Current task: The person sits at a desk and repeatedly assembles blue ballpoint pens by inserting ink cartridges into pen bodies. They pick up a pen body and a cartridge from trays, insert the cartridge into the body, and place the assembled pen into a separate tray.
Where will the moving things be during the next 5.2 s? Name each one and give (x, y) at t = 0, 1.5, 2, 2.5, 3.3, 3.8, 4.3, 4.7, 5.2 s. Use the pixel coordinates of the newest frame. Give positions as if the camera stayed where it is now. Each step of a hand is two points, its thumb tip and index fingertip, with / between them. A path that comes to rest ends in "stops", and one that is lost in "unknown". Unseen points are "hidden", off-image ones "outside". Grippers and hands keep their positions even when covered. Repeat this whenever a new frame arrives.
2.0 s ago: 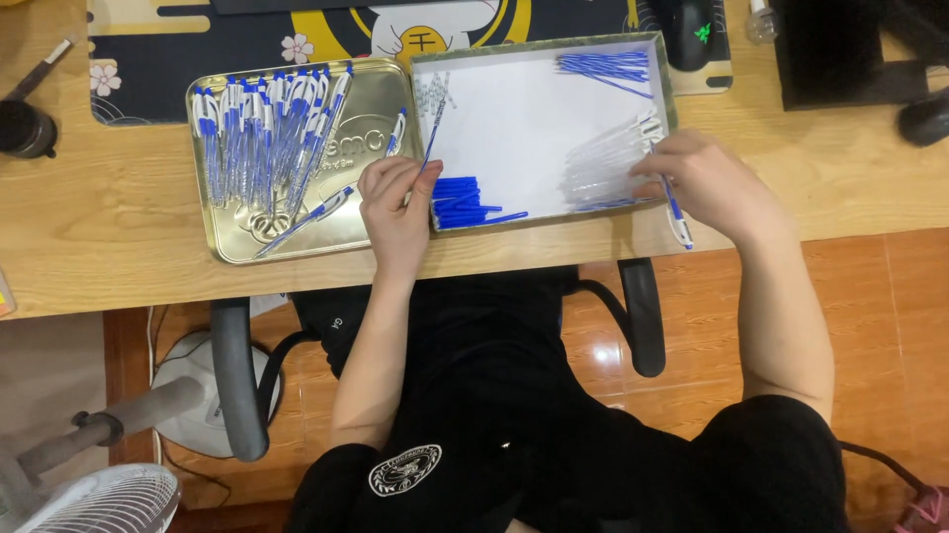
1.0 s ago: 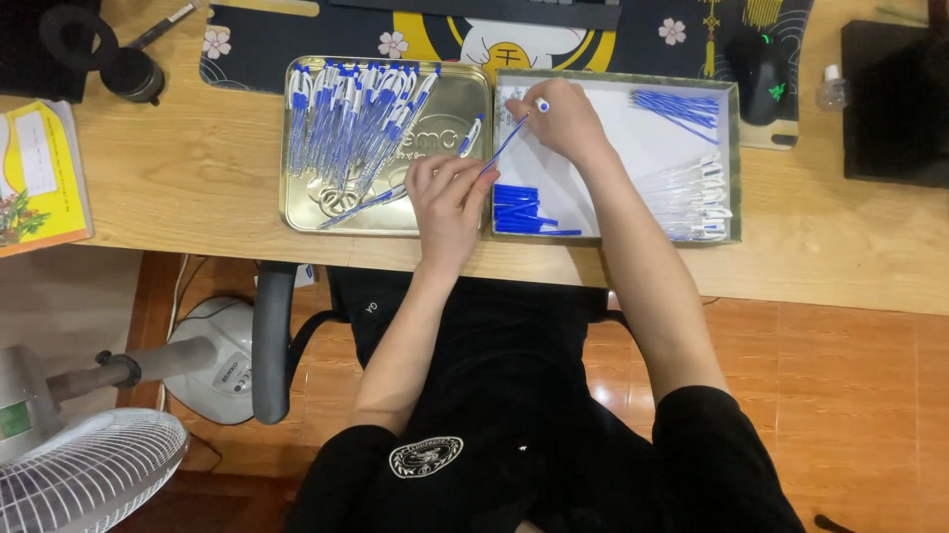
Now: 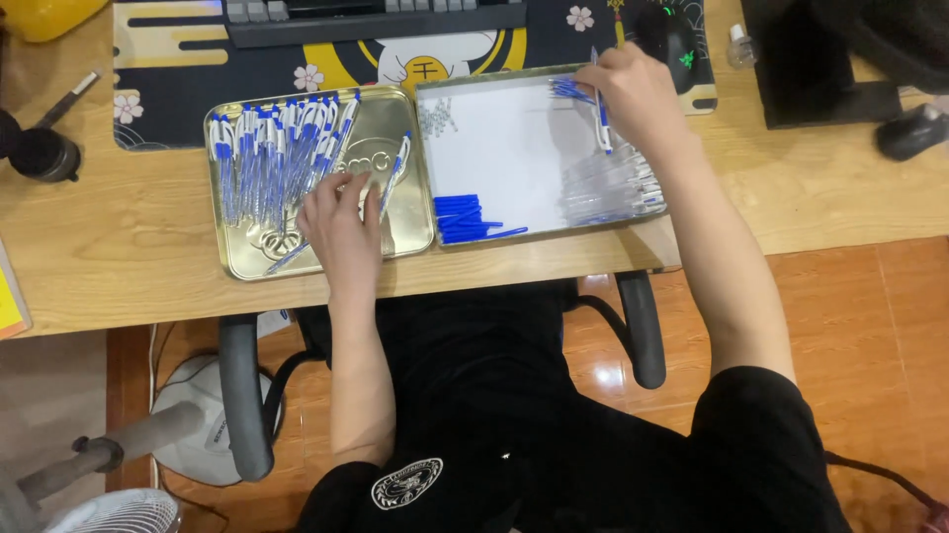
blue and white ballpoint pen: (601, 111) (573, 236) (566, 216) (552, 223) (527, 249) (603, 289) (479, 250) (502, 230) (534, 165)
blue and white ballpoint pen: (394, 175) (467, 217) (461, 192) (459, 197) (456, 202) (450, 188) (344, 192) (421, 148) (467, 91)
thin blue ink cartridge: (581, 98) (587, 136) stops
short blue pen plunger: hidden hidden hidden hidden hidden (557, 234) (434, 219) hidden hidden
left hand: (377, 189)/(368, 173) (461, 207)/(466, 187) (430, 190)/(421, 174) (443, 200)/(428, 185) (469, 203)/(455, 199) (476, 202)/(480, 192) (344, 196)/(325, 190) (376, 184)/(357, 175) (447, 188)/(451, 173)
right hand: (587, 82)/(581, 74) (523, 192)/(487, 176) (512, 183)/(512, 169) (483, 201)/(480, 195) (484, 216)/(479, 193) (578, 279)/(575, 251) (430, 237)/(431, 227) (438, 205)/(432, 193) (463, 109)/(461, 108)

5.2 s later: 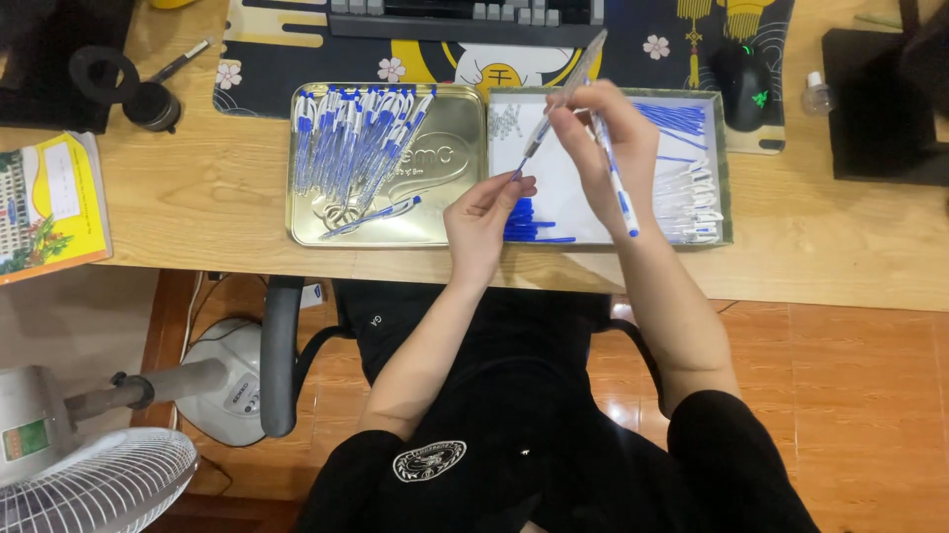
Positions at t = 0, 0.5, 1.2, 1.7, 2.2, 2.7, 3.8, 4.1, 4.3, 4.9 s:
blue and white ballpoint pen: (612, 170) (697, 198) (670, 200) (552, 126) (557, 173) (681, 138) (654, 182) (557, 245) (557, 235) (565, 249)
blue and white ballpoint pen: (564, 92) (662, 171) (692, 218) stops
blue and white ballpoint pen: (372, 216) (372, 216) (372, 216) (372, 216) (372, 216) (377, 214) (437, 188) (490, 200) (498, 194) (512, 182)
thin blue ink cartridge: (523, 163) (488, 132) (552, 157) (472, 128) (496, 130) (654, 117) hidden hidden hidden hidden
left hand: (518, 184)/(522, 172) (487, 171)/(484, 160) (518, 190)/(516, 176) (455, 175)/(454, 164) (480, 175)/(483, 170) (416, 188)/(415, 178) (442, 175)/(426, 164) (467, 185)/(451, 177) (471, 184)/(474, 167) (481, 187)/(481, 173)
right hand: (554, 109)/(552, 108) (671, 172)/(672, 167) (609, 161)/(595, 138) (512, 111)/(529, 141) (490, 139)/(482, 138) (672, 114)/(671, 112) (618, 143)/(615, 131) (510, 221)/(502, 204) (511, 216)/(507, 194) (510, 205)/(511, 196)

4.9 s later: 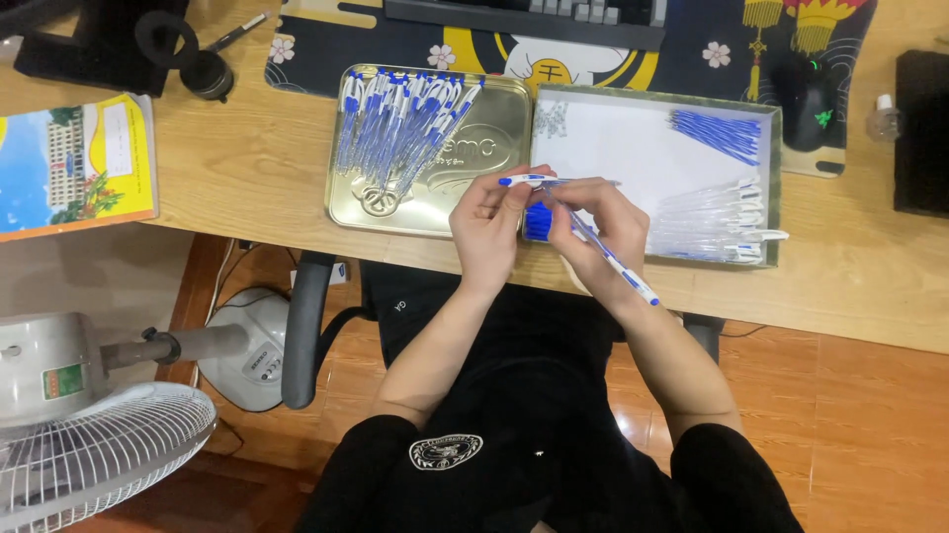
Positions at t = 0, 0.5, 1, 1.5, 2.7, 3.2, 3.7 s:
blue and white ballpoint pen: (607, 253) (606, 250) (630, 279) (643, 248) (881, 186) (762, 235) (761, 201)
blue and white ballpoint pen: (556, 181) (544, 184) (558, 183) (506, 151) (801, 85) (724, 203) hidden
thin blue ink cartridge: hidden hidden hidden hidden (587, 148) (565, 130) (601, 158)
left hand: (527, 182)/(528, 168) (525, 186)/(524, 173) (569, 196)/(574, 180) (505, 169)/(500, 151) (561, 188)/(566, 173) (551, 176)/(557, 163) (564, 189)/(571, 177)
right hand: (555, 203)/(557, 195) (556, 195)/(552, 189) (581, 240)/(584, 226) (598, 223)/(595, 216) (811, 61)/(808, 59) (753, 215)/(742, 209) (705, 141)/(683, 135)

